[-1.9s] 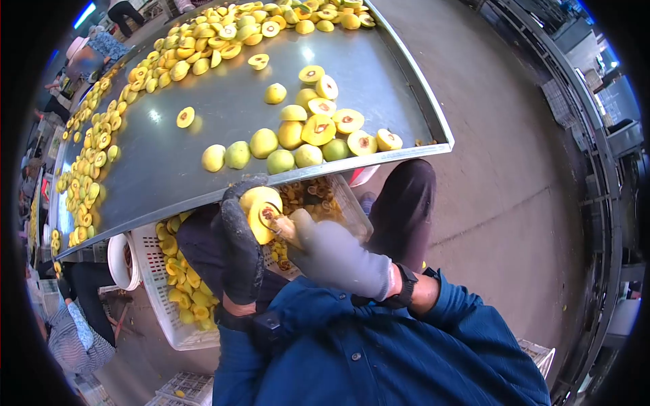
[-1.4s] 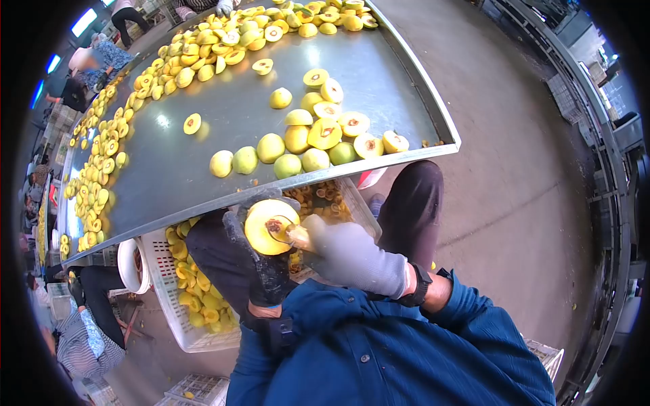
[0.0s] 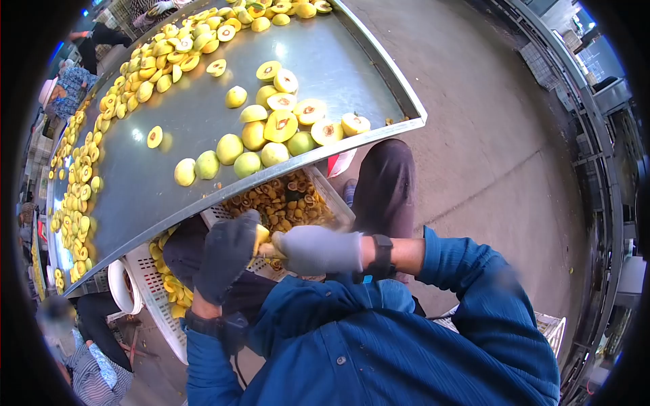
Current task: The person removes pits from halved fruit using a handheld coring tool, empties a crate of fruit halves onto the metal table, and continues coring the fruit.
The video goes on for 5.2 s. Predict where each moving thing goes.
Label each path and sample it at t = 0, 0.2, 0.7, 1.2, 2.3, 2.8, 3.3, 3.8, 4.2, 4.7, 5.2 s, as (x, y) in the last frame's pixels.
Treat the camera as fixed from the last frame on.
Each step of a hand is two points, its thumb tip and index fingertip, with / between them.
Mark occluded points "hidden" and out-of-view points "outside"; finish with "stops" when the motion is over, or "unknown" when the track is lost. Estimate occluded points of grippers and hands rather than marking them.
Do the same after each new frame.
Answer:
yellow peach half: (260, 239) (255, 233) (244, 237) (241, 238) (275, 240) (192, 282) (173, 287) (162, 280) hidden hidden hidden
left hand: (245, 238)/(252, 211) (251, 230)/(241, 203) (201, 228)/(242, 214) (202, 224)/(240, 218) (255, 240)/(269, 233) (175, 287)/(177, 272) (158, 298)/(178, 278) (165, 290)/(160, 280) (147, 284)/(144, 281) (123, 267)/(117, 263) (164, 131)/(154, 123)
right hand: (277, 252)/(289, 262) (280, 257)/(287, 259) (268, 278)/(274, 257) (266, 276)/(276, 276) (275, 261)/(275, 241) (267, 222)/(270, 221) (248, 182)/(250, 178) (254, 183)/(255, 179) (265, 210)/(266, 205) (267, 242)/(269, 229) (290, 254)/(292, 240)

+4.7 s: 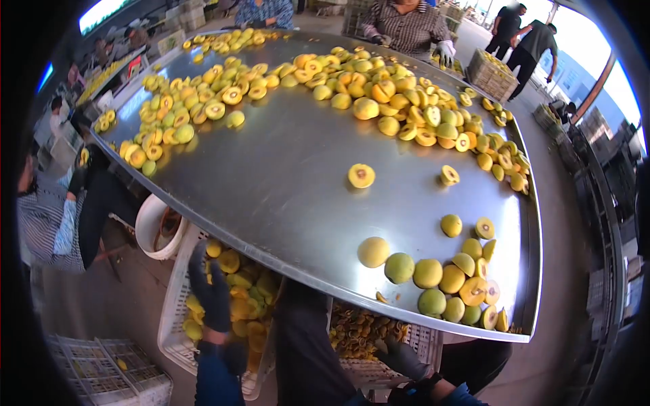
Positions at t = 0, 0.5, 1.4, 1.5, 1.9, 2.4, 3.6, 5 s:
wooden-handled coring tool: hidden hidden (492, 375) (472, 386) (441, 385) (438, 389) (427, 378) (443, 361)
yellow peach half: (361, 176) (370, 176) (458, 369) (466, 380) (473, 392) (463, 388) (449, 383) hidden
pale yellow peach half: (374, 252) (374, 252) (374, 252) (374, 252) (374, 252) (374, 252) (374, 252) (383, 271)
left hand: (215, 260)/(209, 245) (371, 178)/(368, 159) (448, 373)/(452, 343) (463, 378)/(465, 345) (471, 391)/(469, 358) (461, 389)/(450, 354) (448, 376)/(447, 359) (391, 280)/(392, 263)
right hand: (375, 355)/(383, 344) (411, 388)/(416, 377) (479, 383)/(492, 365) (457, 398)/(475, 382) (434, 398)/(444, 387) (436, 400)/(441, 397) (422, 391)/(432, 382) (435, 374)/(444, 363)

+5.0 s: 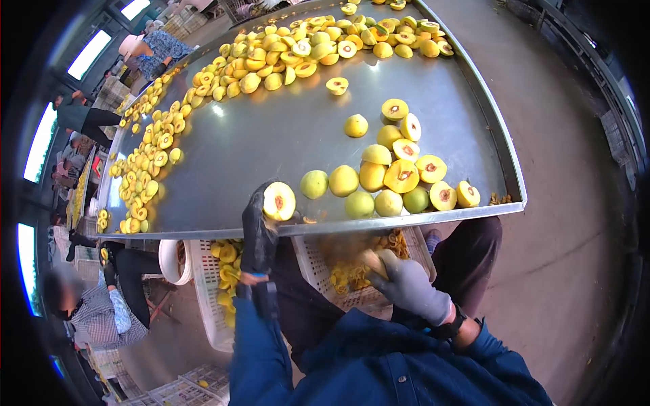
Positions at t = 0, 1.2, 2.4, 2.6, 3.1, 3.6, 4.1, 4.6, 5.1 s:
wooden-handled coring tool: (374, 262) (351, 313) (393, 278) (390, 285) (384, 256) (344, 268) (352, 282) (359, 309) (382, 284)
pale yellow peach half: (278, 201) (331, 290) (231, 276) hidden hidden hidden hidden hidden hidden
greenish peach half: (314, 184) (314, 184) (314, 184) (314, 184) (304, 196) (326, 256) (334, 266) (352, 287) (317, 254)
left hand: (275, 206)/(271, 192) (337, 290)/(331, 267) (222, 275)/(219, 262) (262, 230)/(245, 211) (305, 194)/(306, 179) (306, 257)/(318, 227) (301, 266)/(326, 243) (328, 280)/(354, 268) (341, 263)/(310, 231)
right hand: (369, 279)/(377, 264) (351, 337)/(342, 321) (400, 287)/(403, 279) (393, 293)/(402, 286) (383, 272)/(388, 258) (355, 281)/(349, 272) (355, 301)/(367, 289) (360, 332)/(346, 312) (379, 297)/(376, 289)

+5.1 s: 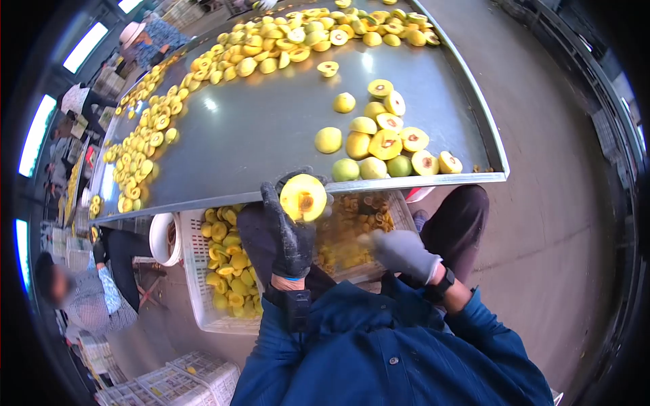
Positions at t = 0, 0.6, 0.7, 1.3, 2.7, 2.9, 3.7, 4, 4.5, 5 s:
wooden-handled coring tool: (367, 241) (374, 251) (376, 251) (386, 255) (333, 227) (337, 224) (345, 213) (339, 213) (327, 233) (337, 235)
greenish peach half: (303, 198) (233, 246) (208, 254) hidden hidden hidden hidden hidden hidden hidden
yellow peach half: (328, 140) (328, 140) (328, 140) (333, 138) (319, 212) (315, 211) (322, 196) (313, 194) (307, 218) (315, 216)
left hand: (325, 201)/(297, 172) (209, 253)/(218, 238) (196, 257)/(199, 246) (339, 146)/(331, 122) (304, 202)/(312, 193) (293, 205)/(303, 194) (308, 191)/(306, 176) (319, 205)/(298, 178) (296, 210)/(290, 197) (291, 210)/(288, 198)
right hand: (364, 253)/(362, 247) (373, 259)/(379, 254) (381, 265)/(388, 262) (390, 261)/(388, 255) (346, 240)/(337, 229) (345, 237)/(356, 229) (339, 224)/(342, 226) (337, 239)/(347, 230) (342, 244)/(324, 229) (339, 258)/(339, 254)

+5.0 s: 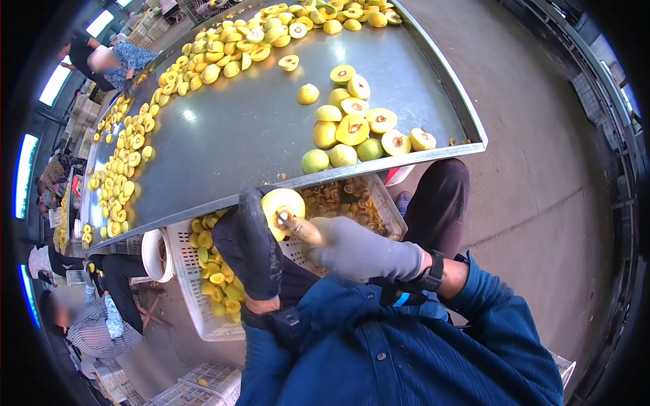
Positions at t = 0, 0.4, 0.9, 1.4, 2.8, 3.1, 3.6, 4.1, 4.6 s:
wooden-handled coring tool: (302, 228) (312, 234) (312, 241) (302, 239) (359, 226) (358, 234) (357, 244) (356, 242) (357, 232)
yellow peach half: (282, 212) (292, 211) (296, 218) (285, 218) (213, 263) hidden hidden hidden hidden
left hand: (255, 209)/(252, 198) (275, 197)/(284, 184) (272, 206)/(274, 196) (253, 213)/(259, 206) (200, 270)/(209, 254) (207, 295)/(210, 289) (226, 299)/(222, 297) (188, 242)/(175, 238) (311, 96)/(302, 84)
right hand: (306, 252)/(308, 248) (311, 254)/(309, 251) (320, 263)/(316, 249) (311, 263)/(305, 249) (358, 234)/(364, 229) (354, 243)/(360, 237) (358, 255)/(362, 245) (354, 251)/(360, 244) (359, 239)/(365, 238)

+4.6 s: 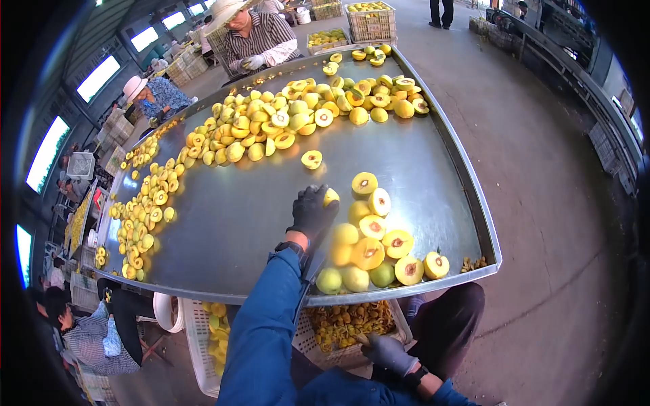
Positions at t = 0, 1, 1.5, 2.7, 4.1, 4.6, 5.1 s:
wooden-handled coring tool: (363, 340) (314, 346) (292, 358) (302, 381) (360, 352) (365, 349) (373, 341)
small yellow peach half: (330, 198) (262, 329) (265, 355) (273, 358) hidden hidden hidden
golden peach half: (341, 253) (341, 253) (341, 253) (341, 253) (341, 253) (341, 253) (341, 235)
left hand: (331, 205)/(323, 188) (266, 330)/(249, 316) (229, 355)/(259, 335) (262, 358)/(262, 338) (225, 371)/(226, 366) (333, 277)/(320, 253) (347, 245)/(337, 216)
right hand: (363, 347)/(369, 346) (313, 359)/(317, 342) (295, 369)/(295, 363) (301, 393)/(297, 382) (362, 360)/(365, 352) (364, 359)/(372, 353) (371, 351)/(378, 344)

